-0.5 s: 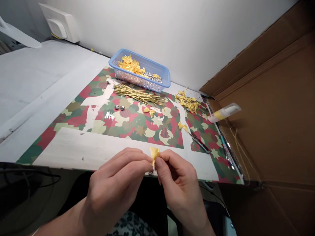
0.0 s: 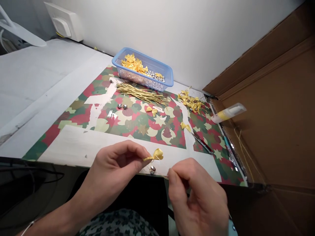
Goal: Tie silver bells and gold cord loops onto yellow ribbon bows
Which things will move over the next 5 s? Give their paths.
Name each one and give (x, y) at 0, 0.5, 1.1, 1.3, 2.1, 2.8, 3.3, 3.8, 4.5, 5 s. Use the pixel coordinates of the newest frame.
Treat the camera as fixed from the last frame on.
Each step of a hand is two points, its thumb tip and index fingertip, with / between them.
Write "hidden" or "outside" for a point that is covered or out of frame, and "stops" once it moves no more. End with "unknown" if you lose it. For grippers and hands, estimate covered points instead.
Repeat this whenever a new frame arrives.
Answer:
yellow ribbon bow: (155, 156) (156, 158) (156, 158) (158, 158) (159, 161) (157, 157) (156, 151) (158, 152) (157, 149) (157, 149)
needle with gold thread: (162, 176) (162, 168) (161, 167) (161, 167) hidden hidden hidden hidden hidden hidden
left hand: (145, 156)/(148, 158) (142, 158)/(150, 164) (141, 161)/(150, 168) (142, 162)/(152, 170) (143, 163)/(152, 172) (156, 155)/(148, 159) (151, 149)/(151, 149) (141, 158)/(157, 162) (141, 166)/(156, 162) (140, 163)/(155, 160)
right hand: (176, 169)/(173, 188) (173, 173)/(174, 198) (172, 170)/(170, 192) (171, 169)/(168, 191) (165, 167)/(160, 188) (156, 158)/(154, 163) (154, 151)/(152, 158) (165, 161)/(158, 161) (163, 165)/(156, 170) (160, 158)/(158, 159)

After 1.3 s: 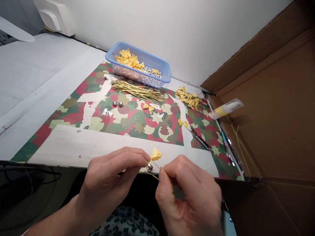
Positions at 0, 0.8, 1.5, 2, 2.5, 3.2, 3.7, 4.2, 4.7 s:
yellow ribbon bow: (154, 156) (155, 159) (152, 156) (152, 149) stops
left hand: (137, 161)/(147, 169) (139, 161)/(148, 171) (151, 153)/(143, 158) (147, 147)/(146, 147) (136, 156)/(152, 160) (136, 165)/(151, 160) (135, 162)/(151, 159) (134, 166)/(152, 160) (141, 157)/(154, 161)
right hand: (167, 167)/(164, 189) (161, 165)/(156, 187) (151, 156)/(150, 161) (149, 149)/(147, 156) (160, 159)/(153, 159) (159, 163)/(151, 168) (156, 156)/(154, 157) (151, 157)/(144, 158) (154, 155)/(147, 159)

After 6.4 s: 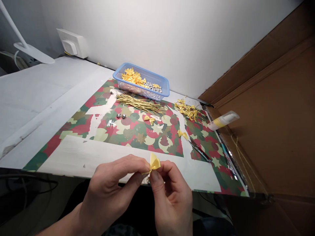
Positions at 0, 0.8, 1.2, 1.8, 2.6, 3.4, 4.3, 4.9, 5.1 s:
yellow ribbon bow: (154, 163) (148, 165) (152, 172) (150, 163) (151, 167) (155, 169) (151, 179) (148, 180) (149, 181)
silver bell: (149, 180) (149, 179) (148, 179) (145, 180) (143, 181) (154, 175) (150, 184) (145, 181) (145, 180)
needle with gold thread: hidden (150, 160) (165, 152) (178, 144) (192, 136) hidden (162, 160) (155, 167) (161, 162)
left hand: (142, 168)/(152, 169) (147, 163)/(150, 169) (153, 169)/(154, 179) (149, 159)/(147, 166) (151, 160)/(149, 169) (156, 167)/(156, 176) (154, 180)/(154, 170) (150, 182)/(150, 176) (149, 181)/(149, 174)
right hand: (154, 167)/(149, 175) (166, 156)/(162, 152) (151, 166)/(154, 168) (184, 136)/(186, 136) (208, 128)/(209, 134) (161, 181)/(155, 169) (159, 170)/(160, 185) (150, 183)/(148, 188) (157, 173)/(156, 183)

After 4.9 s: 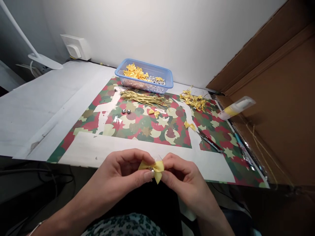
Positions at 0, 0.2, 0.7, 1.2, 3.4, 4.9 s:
yellow ribbon bow: (154, 168) (154, 169) (159, 181) (157, 160) (151, 151) (151, 151)
silver bell: (152, 170) (151, 169) (154, 182) (160, 165) (146, 155) (146, 155)
needle with gold thread: (160, 157) (167, 152) hidden hidden (182, 134) hidden
left hand: (156, 171)/(156, 165) (155, 170)/(155, 163) (157, 181)/(165, 146) (156, 156)/(167, 159) unknown
right hand: (156, 171)/(155, 177) (163, 163)/(162, 172) (157, 171)/(153, 175) (169, 156)/(166, 166) (187, 114)/(177, 115) (170, 135)/(164, 138)

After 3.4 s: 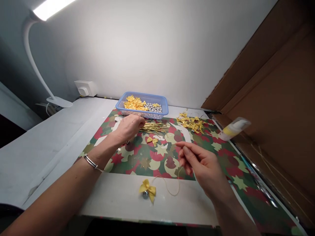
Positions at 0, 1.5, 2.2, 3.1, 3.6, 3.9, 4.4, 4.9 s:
needle with gold thread: (180, 168) hidden hidden hidden hidden (165, 181) (163, 183) (162, 184)
gold cord piece: hidden (151, 167) hidden (150, 200) (154, 199) (153, 193) (151, 201) (152, 206)
right hand: (181, 146)/(174, 145) (165, 174)/(157, 182) (155, 182)/(151, 187) (151, 196)/(149, 204) (155, 198)/(151, 185) (162, 196)/(152, 198) (158, 198)/(156, 214) (159, 202)/(157, 217)

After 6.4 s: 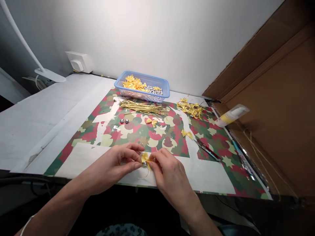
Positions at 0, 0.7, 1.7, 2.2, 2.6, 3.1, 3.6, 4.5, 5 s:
gold cord piece: (148, 163) (151, 158) (144, 158) (142, 158) (144, 163) stops
left hand: (143, 161)/(141, 170) (151, 157)/(154, 164) (138, 158)/(141, 166) (135, 159)/(139, 165) (138, 165)/(144, 170) (143, 161)/(145, 168) (143, 163)/(148, 166) (139, 164)/(147, 167) (145, 162)/(148, 166)
right hand: (154, 161)/(150, 164) (157, 153)/(152, 158) unknown

